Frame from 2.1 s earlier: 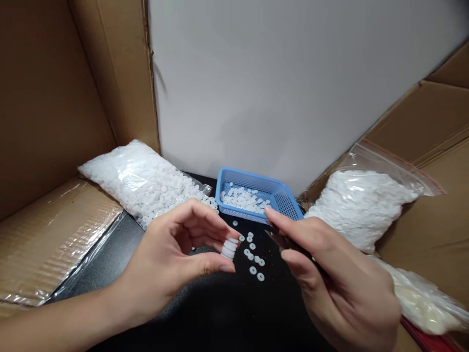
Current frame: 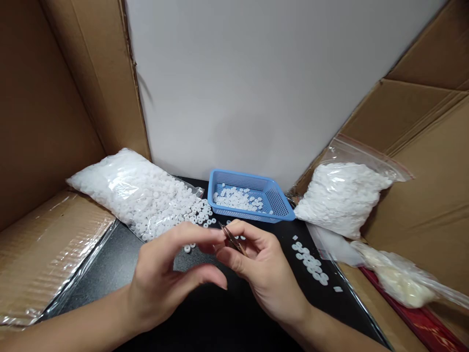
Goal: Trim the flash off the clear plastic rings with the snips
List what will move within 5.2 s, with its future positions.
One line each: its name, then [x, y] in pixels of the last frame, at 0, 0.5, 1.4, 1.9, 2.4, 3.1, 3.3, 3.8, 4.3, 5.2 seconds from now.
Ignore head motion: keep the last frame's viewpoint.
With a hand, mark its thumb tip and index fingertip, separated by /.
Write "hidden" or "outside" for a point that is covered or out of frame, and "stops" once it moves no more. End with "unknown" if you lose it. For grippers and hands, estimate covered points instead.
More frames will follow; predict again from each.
metal thread snips: [234, 241] [239, 247] [246, 223] [263, 247] [242, 267] [232, 257] [232, 256] [229, 263] [214, 256] [220, 262]
stack of clear plastic rings: [216, 247] [222, 252] [221, 242] [211, 256] [205, 260] [206, 254] [207, 256] [204, 263] [194, 254] [194, 254]
single clear plastic ring: hidden hidden [232, 227] [249, 245] hidden hidden hidden hidden hidden hidden
left hand: [224, 267]/[223, 232] [231, 257]/[228, 222] [224, 239]/[220, 229] [216, 261]/[212, 240] [207, 265]/[207, 233] [201, 255]/[202, 224] [199, 246]/[202, 237] [208, 266]/[206, 244] [202, 267]/[194, 224] [203, 263]/[190, 233]
right hand: [212, 256]/[218, 245] [220, 257]/[214, 238] [231, 225]/[230, 225] [247, 247]/[253, 248] [212, 275]/[212, 250] [208, 260]/[210, 251] [208, 262]/[212, 254] [210, 265]/[200, 263] [224, 260]/[201, 233] [218, 261]/[194, 238]

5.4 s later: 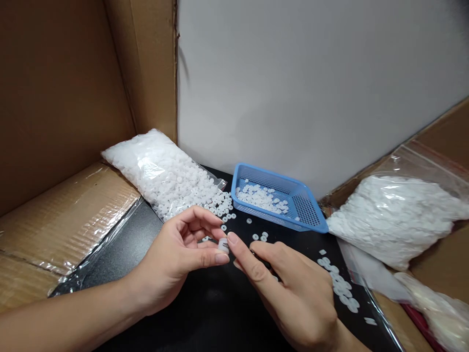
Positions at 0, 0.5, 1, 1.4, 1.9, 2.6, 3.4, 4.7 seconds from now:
metal thread snips: [252, 258] [248, 254] [226, 322] [253, 246] [251, 238] [245, 236] [238, 224] [243, 225]
stack of clear plastic rings: [224, 245] [224, 247] [216, 229] [225, 247] [229, 251] hidden hidden [224, 232]
left hand: [235, 258]/[218, 226] [234, 256]/[220, 226] [224, 235]/[215, 216] [224, 250]/[236, 225] [227, 254]/[241, 227] [206, 220]/[208, 225] [199, 234]/[200, 234] [220, 221]/[227, 216]
right hand: [247, 260]/[227, 236] [255, 252]/[229, 228] [234, 303]/[221, 314] [225, 252]/[236, 241] [230, 249]/[231, 243] [241, 239]/[234, 240] [232, 226]/[227, 226] [222, 233]/[231, 228]

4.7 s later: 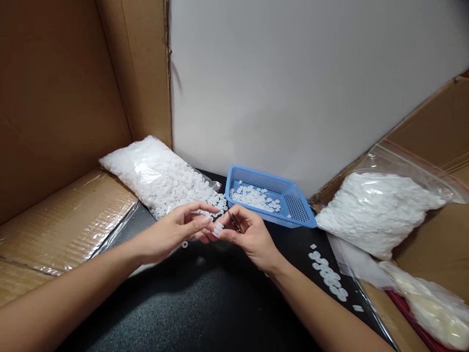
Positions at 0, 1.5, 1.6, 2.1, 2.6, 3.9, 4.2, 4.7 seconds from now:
metal thread snips: [235, 222] [241, 245] [241, 245] [247, 240] [234, 225] [229, 239] [229, 240] [233, 233]
stack of clear plastic rings: [218, 230] [218, 248] [219, 248] [220, 236] [212, 225] [214, 229] stops
left hand: [214, 220]/[221, 216] [224, 240]/[228, 211] [224, 239]/[227, 213] [224, 243]/[216, 226] [219, 233]/[213, 217] [220, 232]/[217, 222] stops
right hand: [215, 230]/[224, 226] [215, 257]/[220, 243] [215, 258]/[220, 243] [220, 244]/[221, 234] [240, 233]/[229, 198] [233, 240]/[210, 224] [233, 241]/[215, 227] [241, 235]/[222, 218]

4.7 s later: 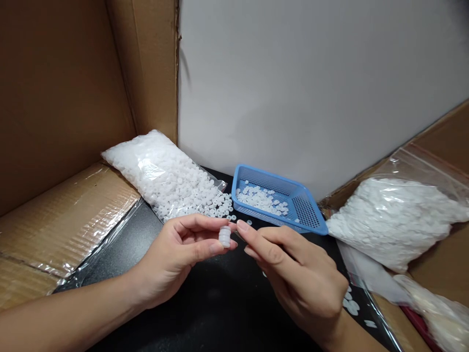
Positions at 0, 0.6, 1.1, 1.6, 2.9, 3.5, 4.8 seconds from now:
metal thread snips: [245, 242] [245, 249] [243, 249] [243, 251] [255, 306] [267, 256] [261, 252]
stack of clear plastic rings: [225, 236] [223, 234] [225, 235] [225, 237] [231, 247] [231, 246] [228, 258]
left hand: [232, 244]/[228, 226] [222, 245]/[226, 225] [225, 246]/[232, 223] [226, 247]/[234, 224] [236, 256]/[235, 234] [234, 257]/[234, 220] [235, 254]/[239, 221]
right hand: [254, 243]/[233, 225] [249, 255]/[233, 238] [248, 254]/[231, 238] [250, 256]/[231, 240] [246, 264]/[230, 266] [230, 257]/[227, 233] [225, 272]/[227, 254]

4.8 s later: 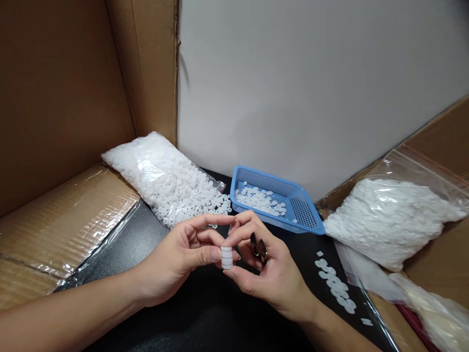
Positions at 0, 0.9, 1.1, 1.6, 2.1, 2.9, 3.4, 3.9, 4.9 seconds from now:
metal thread snips: [259, 250] [260, 231] [250, 235] [242, 243] [240, 248] [241, 253] [259, 240] [254, 256] [254, 244]
stack of clear plastic rings: [226, 257] [225, 242] [223, 239] [223, 241] [224, 246] [225, 249] [224, 243] [229, 253] [231, 264]
left hand: [234, 252]/[237, 221] [231, 251]/[227, 234] [230, 246]/[228, 229] [230, 248]/[223, 232] [232, 250]/[226, 234] [232, 252]/[228, 239] [229, 253]/[230, 231] [234, 269]/[223, 238] [234, 267]/[231, 260]
right hand: [223, 270]/[226, 253] [259, 238]/[235, 214] [255, 242]/[244, 202] [245, 246]/[224, 220] [246, 250]/[224, 230] [252, 251]/[233, 232] [258, 244]/[242, 224] [225, 266]/[225, 240] [236, 265]/[222, 223]

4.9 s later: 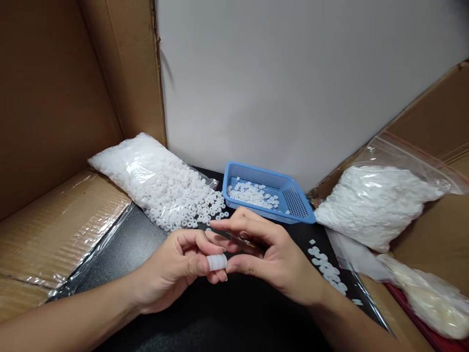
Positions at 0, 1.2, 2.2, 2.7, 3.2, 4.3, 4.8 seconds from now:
metal thread snips: [240, 241] [221, 243] [220, 243] [246, 233] [271, 248] [258, 237] [223, 246]
stack of clear plastic rings: [217, 262] [204, 238] [204, 243] [205, 236] [207, 239] [219, 249] [203, 238]
left hand: [219, 264]/[218, 258] [213, 244]/[203, 233] [215, 244]/[203, 236] [213, 249]/[205, 220] [215, 250]/[206, 222] [225, 259]/[228, 226] [211, 248]/[208, 222]
right hand: [223, 262]/[209, 222] [230, 245]/[211, 218] [229, 246]/[215, 228] [252, 237]/[230, 210] [235, 241]/[235, 250] [238, 251]/[218, 212] [237, 248]/[220, 223]

